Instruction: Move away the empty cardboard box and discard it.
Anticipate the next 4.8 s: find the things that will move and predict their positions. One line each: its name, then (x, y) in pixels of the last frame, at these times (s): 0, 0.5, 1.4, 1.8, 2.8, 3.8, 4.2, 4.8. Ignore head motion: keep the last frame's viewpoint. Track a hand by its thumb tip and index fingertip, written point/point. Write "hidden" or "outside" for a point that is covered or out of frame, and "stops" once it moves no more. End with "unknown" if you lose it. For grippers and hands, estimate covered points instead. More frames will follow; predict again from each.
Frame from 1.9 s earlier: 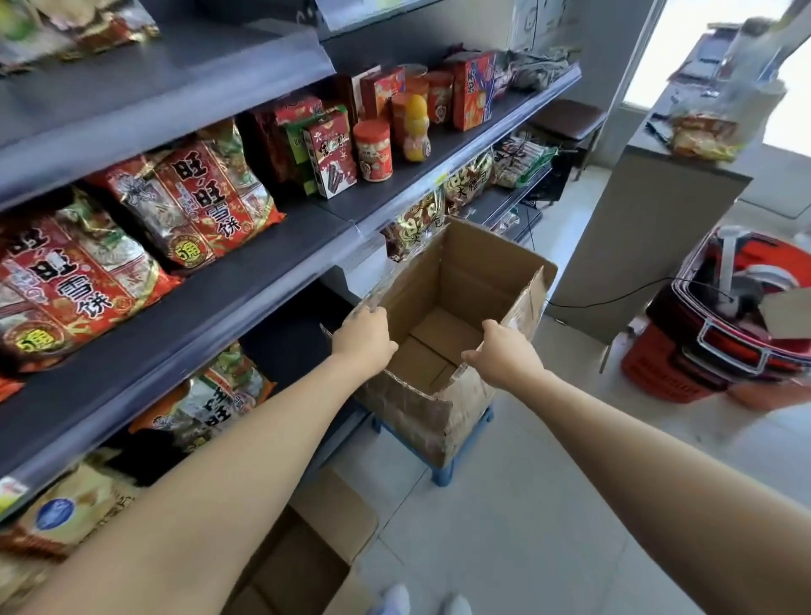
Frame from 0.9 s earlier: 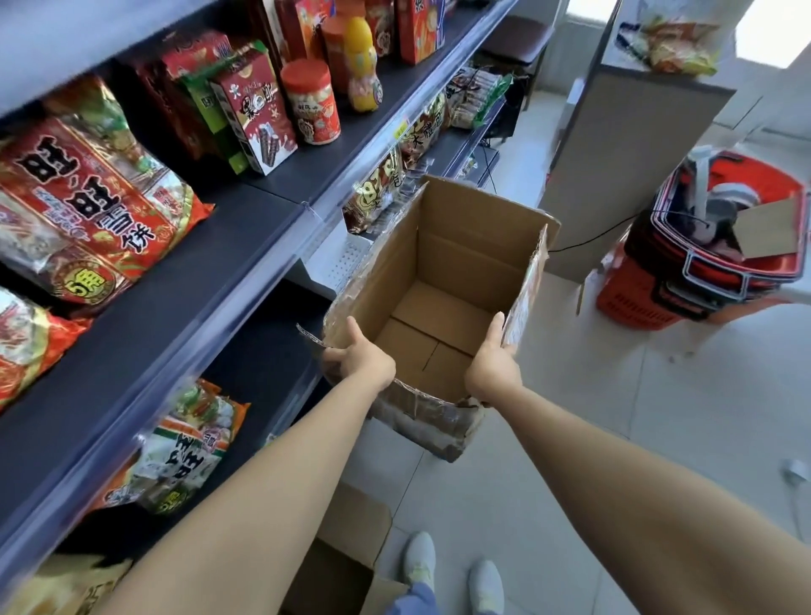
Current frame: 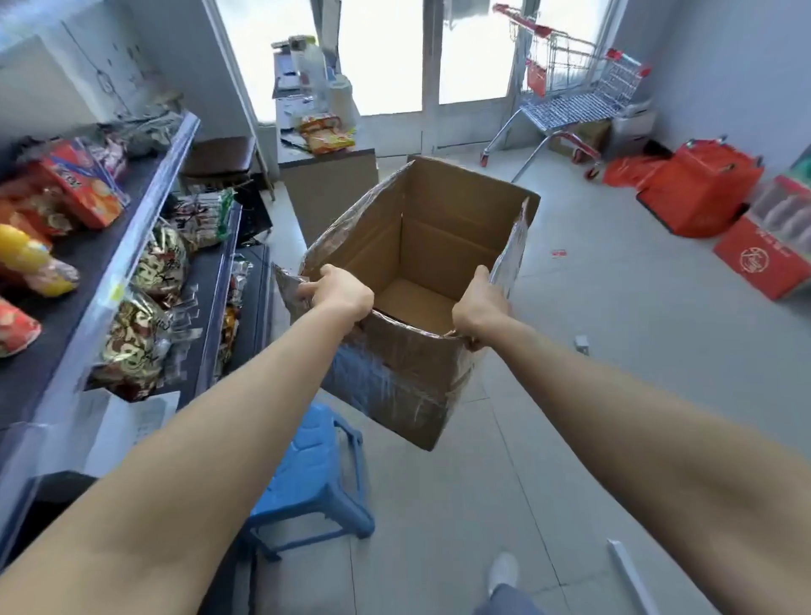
worn taped cardboard box: (412, 294) (599, 225) (658, 134) (660, 88) (721, 40) (764, 52) (762, 66) (764, 69)
left hand: (351, 306)/(321, 280) (546, 219)/(520, 203) (625, 120)/(610, 115) (631, 80)/(620, 77) (698, 33)/(690, 30) (737, 50)/(732, 50) (732, 69)/(728, 68) (734, 77)/(727, 70)
right hand: (473, 319)/(477, 281) (663, 252)/(668, 222) (704, 143)/(725, 124) (701, 93)/(714, 78) (754, 40)/(763, 34) (783, 61)/(798, 53) (777, 78)/(798, 65) (775, 80)/(786, 80)

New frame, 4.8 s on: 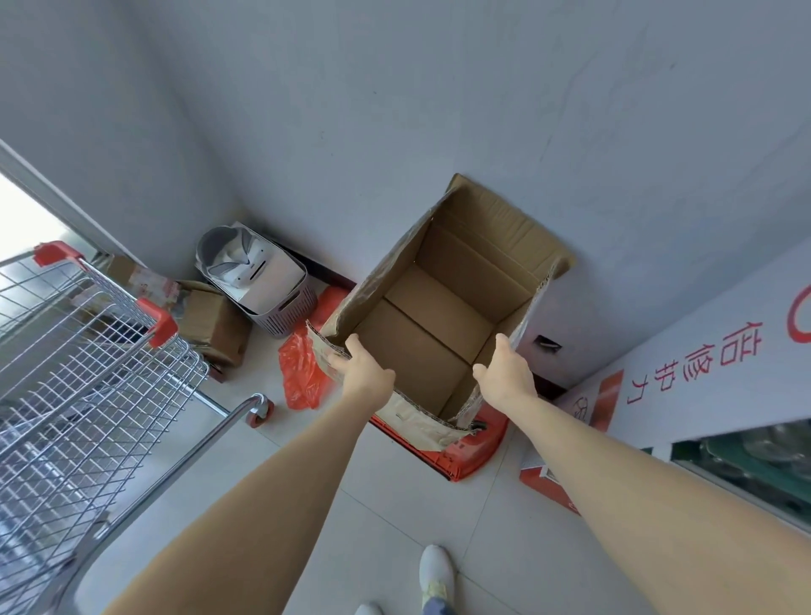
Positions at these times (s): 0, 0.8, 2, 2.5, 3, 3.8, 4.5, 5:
worn taped cardboard box: (437, 317) (425, 350) hidden hidden hidden hidden hidden hidden
left hand: (385, 371)/(355, 331) (340, 366)/(342, 321) unknown
right hand: (485, 363)/(503, 335) (415, 349)/(427, 307) unknown

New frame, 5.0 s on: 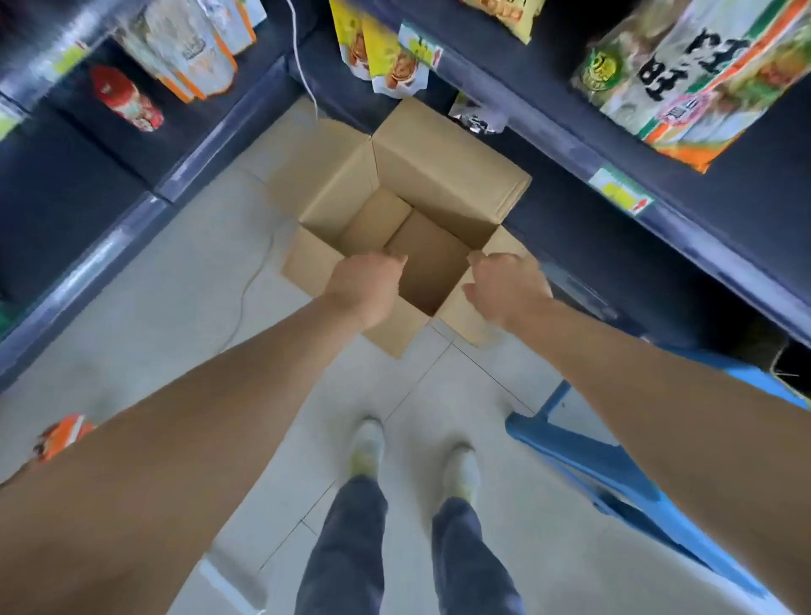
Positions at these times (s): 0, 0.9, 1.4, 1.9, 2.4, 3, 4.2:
plain cardboard box with open flaps: (403, 228) (400, 224) (370, 207) (248, 135) outside hidden hidden
left hand: (379, 275)/(395, 262) (395, 282)/(366, 277) (366, 264)/(334, 257) (105, 251)/outside unknown
right hand: (470, 275)/(477, 262) (443, 294)/(467, 261) (437, 271)/(459, 217) (319, 278)/(383, 243) unknown

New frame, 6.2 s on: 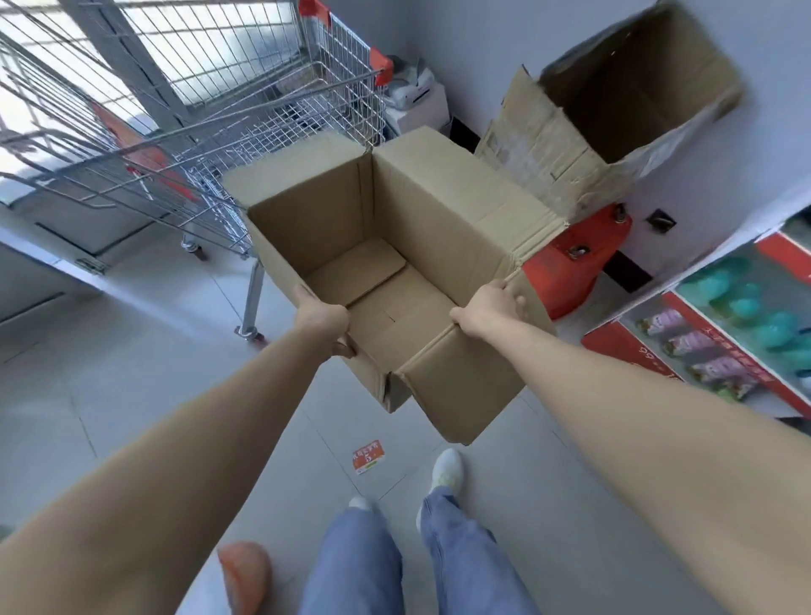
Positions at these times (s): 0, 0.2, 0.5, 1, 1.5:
plain cardboard box with open flaps: (390, 276) (388, 269) (395, 289) (412, 304) (426, 276)
right hand: (455, 310)/(509, 281) (449, 299)/(494, 274) (438, 315)/(476, 296) (446, 318)/(470, 307) (453, 295)/(462, 285)

